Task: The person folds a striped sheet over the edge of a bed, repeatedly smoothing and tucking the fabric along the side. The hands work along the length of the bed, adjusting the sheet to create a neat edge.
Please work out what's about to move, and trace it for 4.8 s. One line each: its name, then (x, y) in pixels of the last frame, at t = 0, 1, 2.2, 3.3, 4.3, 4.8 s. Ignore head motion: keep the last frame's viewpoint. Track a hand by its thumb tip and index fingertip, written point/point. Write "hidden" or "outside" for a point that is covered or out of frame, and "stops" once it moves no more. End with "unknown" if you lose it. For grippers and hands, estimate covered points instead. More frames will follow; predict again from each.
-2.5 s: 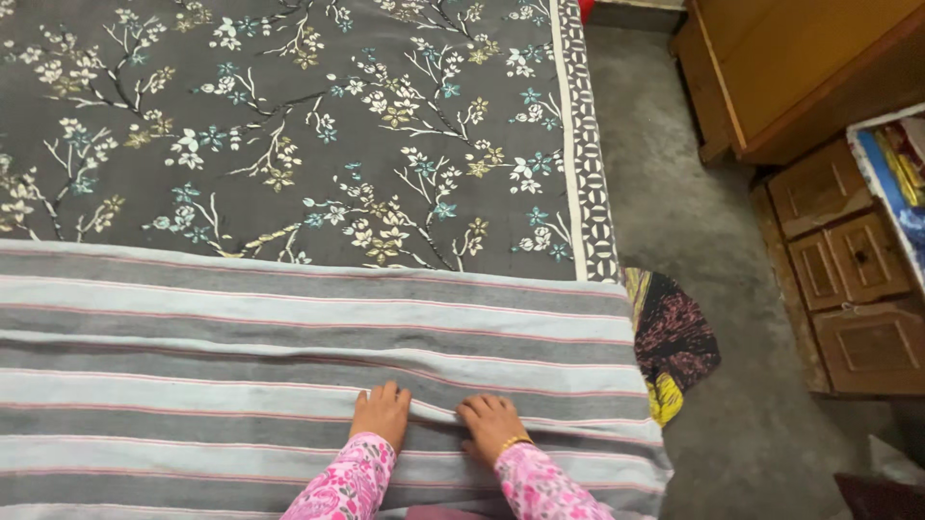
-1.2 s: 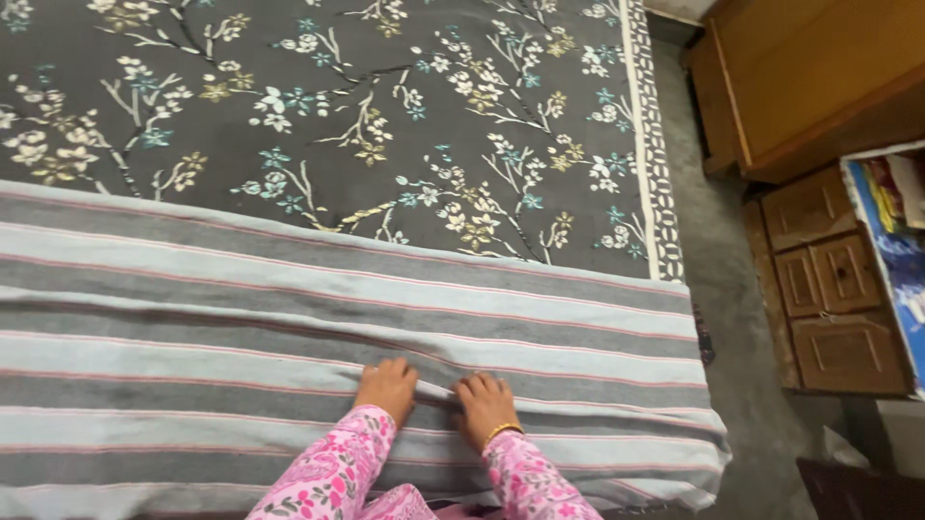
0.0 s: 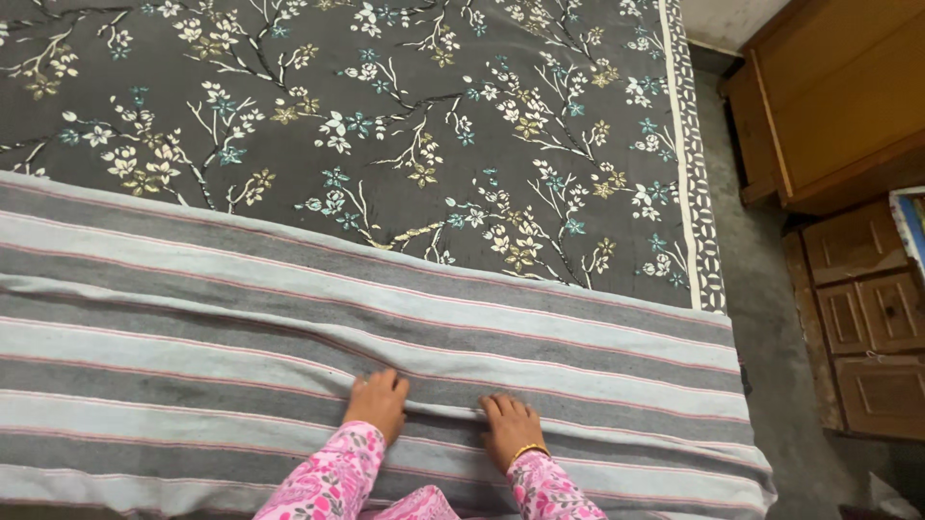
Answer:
grey and light blue striped sheet: (318, 368) (287, 357) (235, 341) (236, 354) (201, 355) (146, 350)
left hand: (401, 416)/(403, 388) (341, 406)/(355, 381) (177, 386)/(189, 351) (190, 384)/(203, 380) (139, 368)/(154, 360) (69, 381)/(83, 349)
right hand: (486, 439)/(484, 398) (451, 476)/(457, 432) (240, 418)/(251, 388) (260, 405)/(260, 383) (301, 405)/(312, 383) (146, 376)/(149, 370)

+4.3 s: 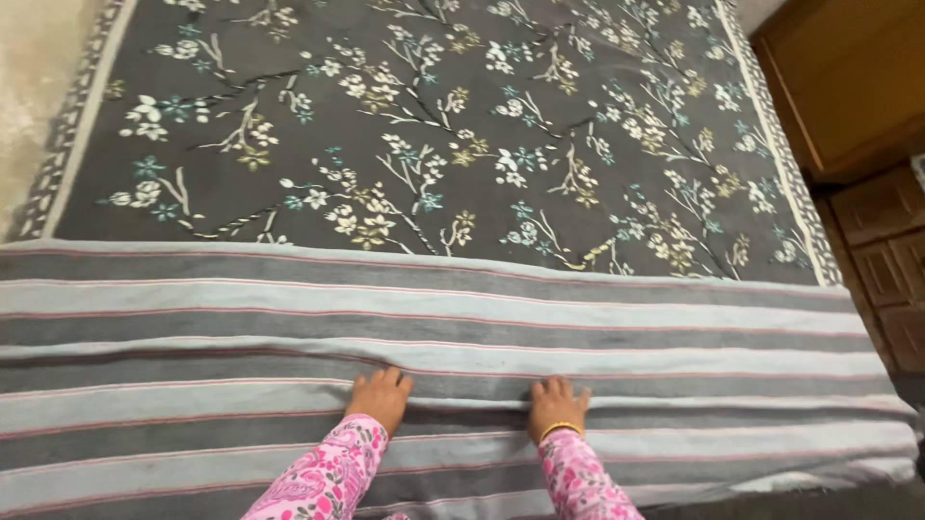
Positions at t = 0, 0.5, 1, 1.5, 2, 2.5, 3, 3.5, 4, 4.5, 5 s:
grey and light blue striped sheet: (441, 376) (400, 378) (396, 372) (415, 371) (394, 388) (366, 400) (362, 384) (364, 377) (368, 381) (353, 376) (325, 373)
left hand: (399, 394)/(404, 386) (348, 415)/(348, 385) (346, 409)/(344, 398) (334, 417)/(336, 385) (248, 438)/(247, 411) (164, 450)/(160, 416) (160, 426)/(167, 394) (177, 424)/(186, 385) (186, 404)/(192, 401) (123, 437)/(131, 397) (43, 439)/(43, 397)
right hand: (540, 406)/(537, 386) (409, 401)/(407, 395) (414, 406)/(412, 400) (418, 417)/(411, 388) (378, 442)/(372, 410) (287, 455)/(287, 431) (275, 411)/(273, 393) (279, 401)/(279, 399) (268, 414)/(270, 404) (286, 419)/(290, 401) (123, 417)/(124, 406)

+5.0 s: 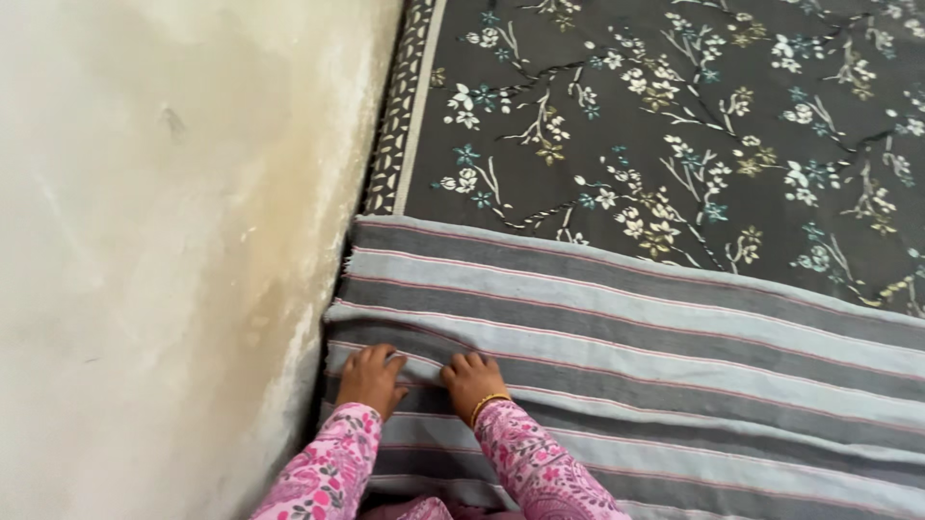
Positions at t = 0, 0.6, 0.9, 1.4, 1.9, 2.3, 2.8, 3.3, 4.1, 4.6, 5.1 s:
grey and light blue striped sheet: (636, 390) (623, 387) (619, 387) (619, 383) (613, 388) (615, 396) (617, 402) (615, 412) (635, 415) (656, 416) (670, 401)
left hand: (405, 392)/(404, 358) (393, 370)/(395, 366) (390, 381)/(392, 372) (360, 366)/(363, 359) (349, 375)/(350, 373) (374, 459)/(371, 421) (373, 435)/(373, 433) (362, 438)/(363, 435) (400, 466)/(401, 453) (516, 501)/(519, 470) (511, 464)/(510, 463)
right hand: (451, 384)/(448, 374) (453, 388)/(451, 379) (448, 394)/(448, 377) (436, 399)/(431, 370) (441, 397)/(432, 375) (449, 442)/(451, 422) (452, 450)/(451, 441) (437, 485)/(437, 465) (441, 483)/(440, 460) (592, 477)/(586, 461) (591, 494)/(588, 480)

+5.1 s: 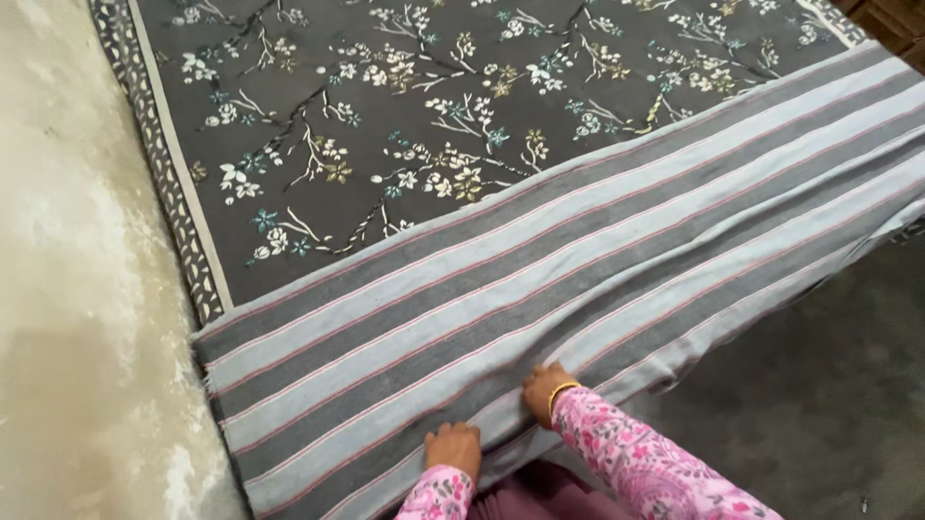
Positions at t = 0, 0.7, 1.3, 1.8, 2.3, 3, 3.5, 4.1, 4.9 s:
grey and light blue striped sheet: (549, 296) (563, 263) (578, 275) (589, 270) (600, 258) (602, 252) (627, 247) (637, 232) (652, 236)
left hand: (470, 441)/(471, 441) (543, 415)/(533, 389) (569, 378)/(566, 376) (567, 393)/(563, 390) (661, 364)/(661, 342) (661, 358)/(658, 341) (670, 355)/(672, 328) (721, 314)/(725, 300) (731, 327)/(714, 310)
right hand: (544, 413)/(538, 404) (604, 353)/(587, 342) (618, 341)/(615, 341) (640, 363)/(627, 356) (703, 304)/(679, 287) (699, 312)/(695, 308) (739, 309)/(716, 291) (763, 259)/(745, 249) (765, 281)/(754, 279)

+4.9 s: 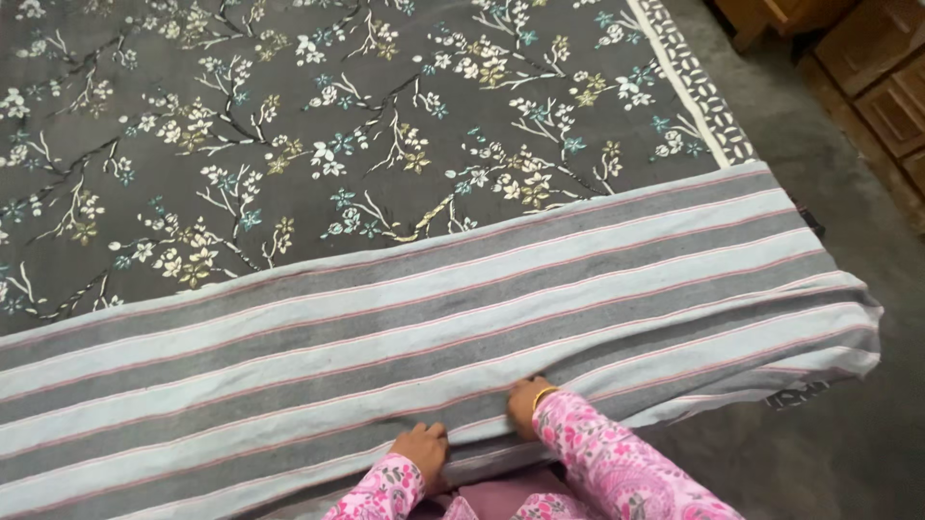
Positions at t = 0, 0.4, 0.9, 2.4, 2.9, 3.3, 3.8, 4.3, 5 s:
grey and light blue striped sheet: (405, 347) (413, 346) (420, 348) (519, 322) (523, 329) (546, 320) (562, 311) (573, 300) (585, 298)
left hand: (440, 477)/(438, 449) (484, 463)/(501, 441) (521, 470)/(530, 425) (632, 405)/(629, 391) (647, 425)/(633, 395) (722, 397)/(726, 380) (752, 403)/(738, 365) (766, 385)/(769, 363) (758, 375)/(767, 359)
right hand: (521, 426)/(520, 419) (572, 413)/(555, 391) (605, 387)/(602, 380) (711, 353)/(706, 353) (716, 375)/(709, 370) (804, 338)/(780, 316) (811, 350)/(789, 342) (843, 315)/(821, 300) (861, 343)/(880, 343)

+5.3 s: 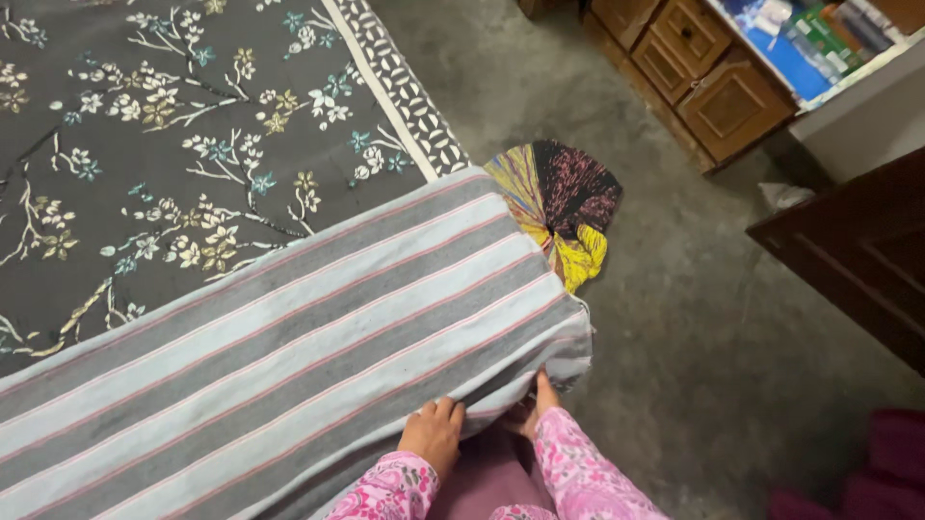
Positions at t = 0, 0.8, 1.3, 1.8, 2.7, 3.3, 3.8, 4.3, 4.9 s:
grey and light blue striped sheet: (289, 361) (265, 384) (211, 420) (139, 456) (69, 500) (38, 511) (41, 511) (34, 516) (59, 507)
left hand: (455, 444)/(456, 411) (455, 481)/(451, 467) (392, 455)/(394, 443) outside outside outside outside outside outside
right hand: (544, 365)/(528, 377) (554, 405)/(568, 412) (448, 414)/(450, 388) outside/(302, 515) outside outside outside (329, 513)/(304, 473) outside/(322, 496)

